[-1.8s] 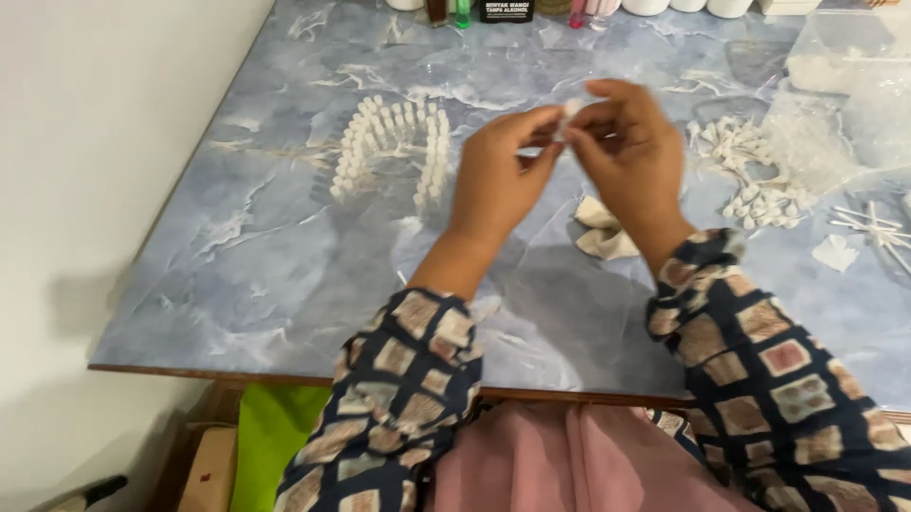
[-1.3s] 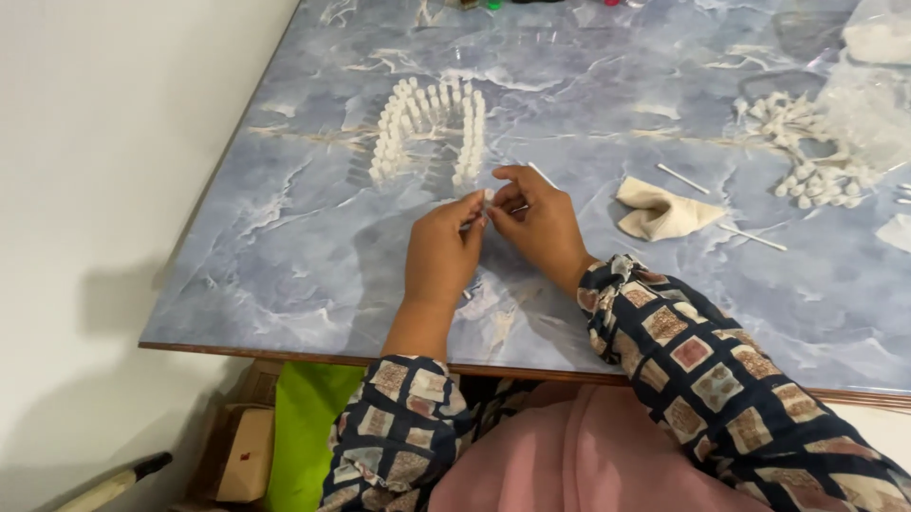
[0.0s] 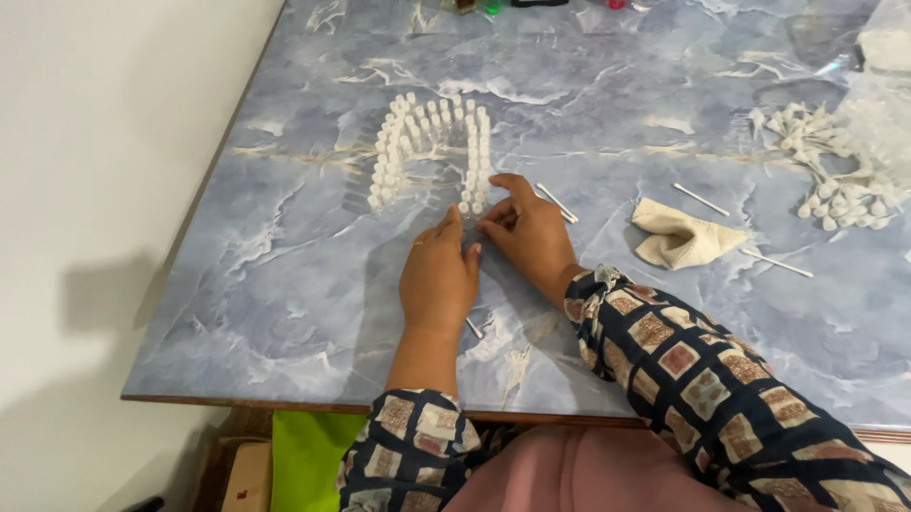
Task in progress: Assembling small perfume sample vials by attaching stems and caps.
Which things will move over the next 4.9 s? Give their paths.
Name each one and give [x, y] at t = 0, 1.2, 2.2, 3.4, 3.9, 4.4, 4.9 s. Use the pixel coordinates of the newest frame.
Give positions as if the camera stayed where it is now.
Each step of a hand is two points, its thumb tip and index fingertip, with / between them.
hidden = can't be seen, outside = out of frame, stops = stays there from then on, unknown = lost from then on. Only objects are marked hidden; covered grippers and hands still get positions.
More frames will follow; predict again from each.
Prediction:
small clear vial: hidden hidden hidden outside outside outside [730, 118]
left hand: [476, 251]/[451, 210] [697, 184]/[695, 167] outside outside outside outside [724, 122]/[737, 100]
right hand: [481, 227]/[491, 184] [696, 180]/[699, 158] outside outside outside outside [721, 137]/[731, 117]

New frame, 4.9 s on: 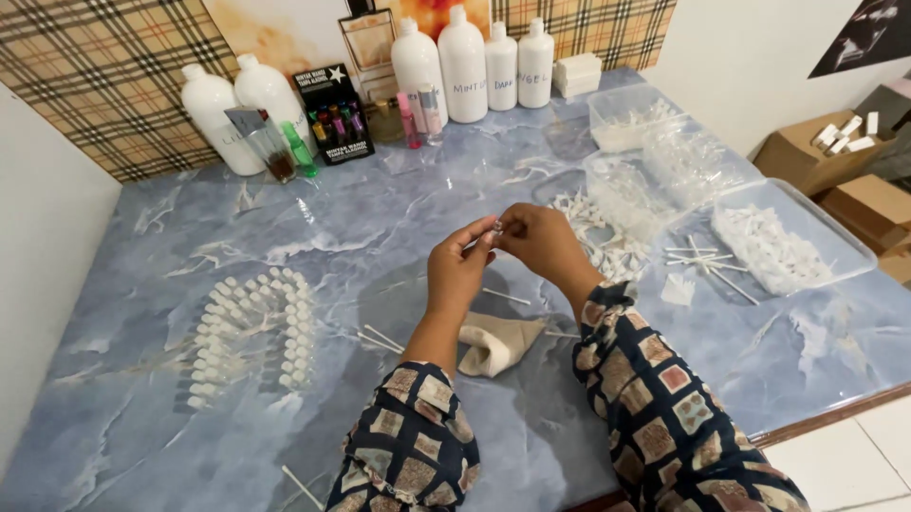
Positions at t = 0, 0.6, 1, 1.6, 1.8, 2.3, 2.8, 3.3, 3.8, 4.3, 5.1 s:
small clear vial: [495, 229] [483, 236] stops
left hand: [489, 235]/[492, 216] [482, 243]/[469, 220] [482, 242]/[470, 220] [483, 248]/[474, 225] [484, 249]/[476, 226] [476, 247]/[471, 224] [490, 249]/[478, 225] [481, 250]/[473, 225] [485, 251]/[481, 233] [479, 250]/[477, 228] [493, 252]/[483, 224]
right hand: [497, 243]/[500, 226] [493, 246]/[493, 234] [497, 245]/[496, 231] [495, 246]/[498, 231] [493, 247]/[497, 233] [494, 249]/[498, 237] [490, 255]/[490, 244] [500, 243]/[503, 231] [491, 245]/[491, 231] [487, 251]/[485, 240] [490, 241]/[491, 220]

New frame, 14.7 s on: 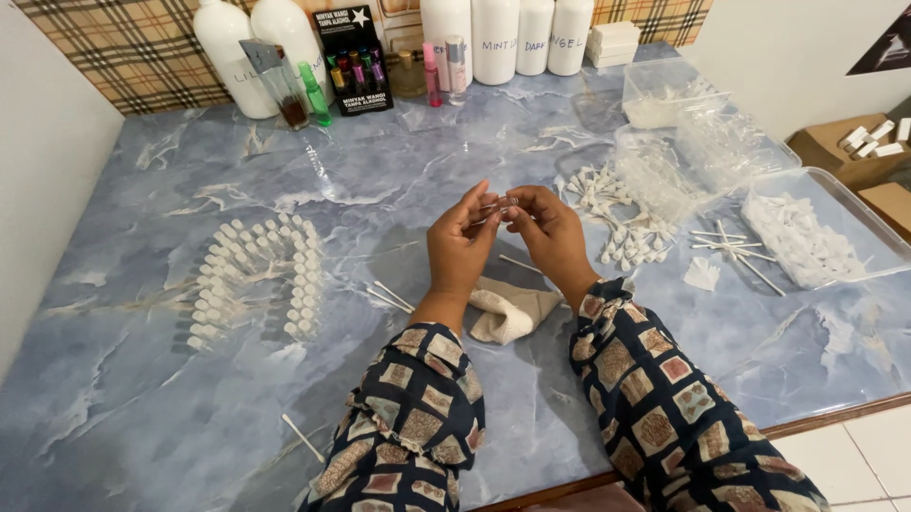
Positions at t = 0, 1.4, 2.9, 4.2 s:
small clear vial: [500, 205] [500, 207] [473, 199] [498, 213]
cream wiping cloth: [510, 310] [510, 310] [511, 229] [507, 253]
left hand: [496, 217]/[484, 181] [507, 222]/[499, 190] [484, 209]/[473, 185] [503, 219]/[497, 202]
right hand: [509, 208]/[507, 193] [505, 214]/[509, 198] [527, 204]/[530, 203] [514, 207]/[515, 202]

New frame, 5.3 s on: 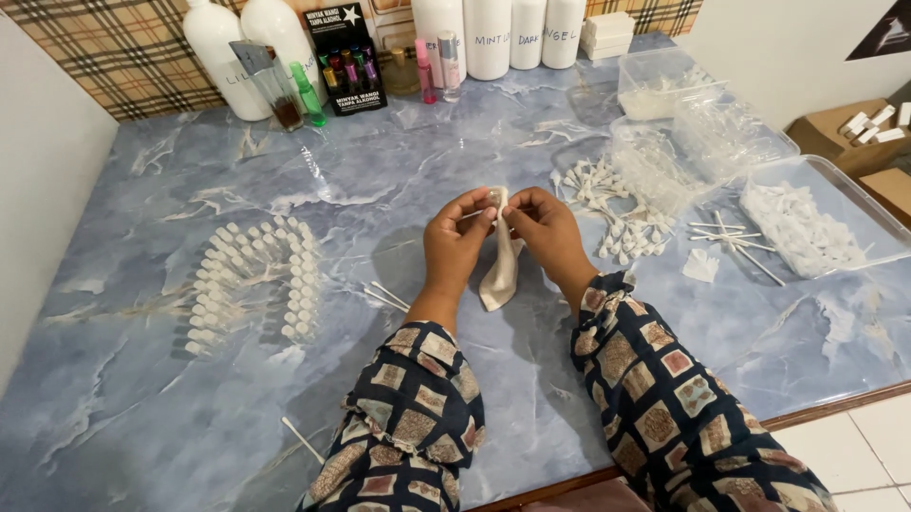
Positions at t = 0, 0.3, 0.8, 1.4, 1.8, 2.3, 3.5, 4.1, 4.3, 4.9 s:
small clear vial: [492, 202] [494, 207] [493, 205] [492, 211] [487, 210] [489, 211] [477, 210] stops
cream wiping cloth: [503, 253] [501, 254] [502, 255] [503, 255] [502, 259] [501, 259] [501, 310] stops
right hand: [503, 209]/[507, 207] [505, 206]/[509, 202] [504, 211]/[509, 206] [504, 208]/[506, 201] [497, 217]/[497, 200] [497, 220]/[497, 204] [479, 279]/[477, 273] [525, 228]/[521, 219] [525, 235]/[526, 228] [524, 217]/[527, 219]

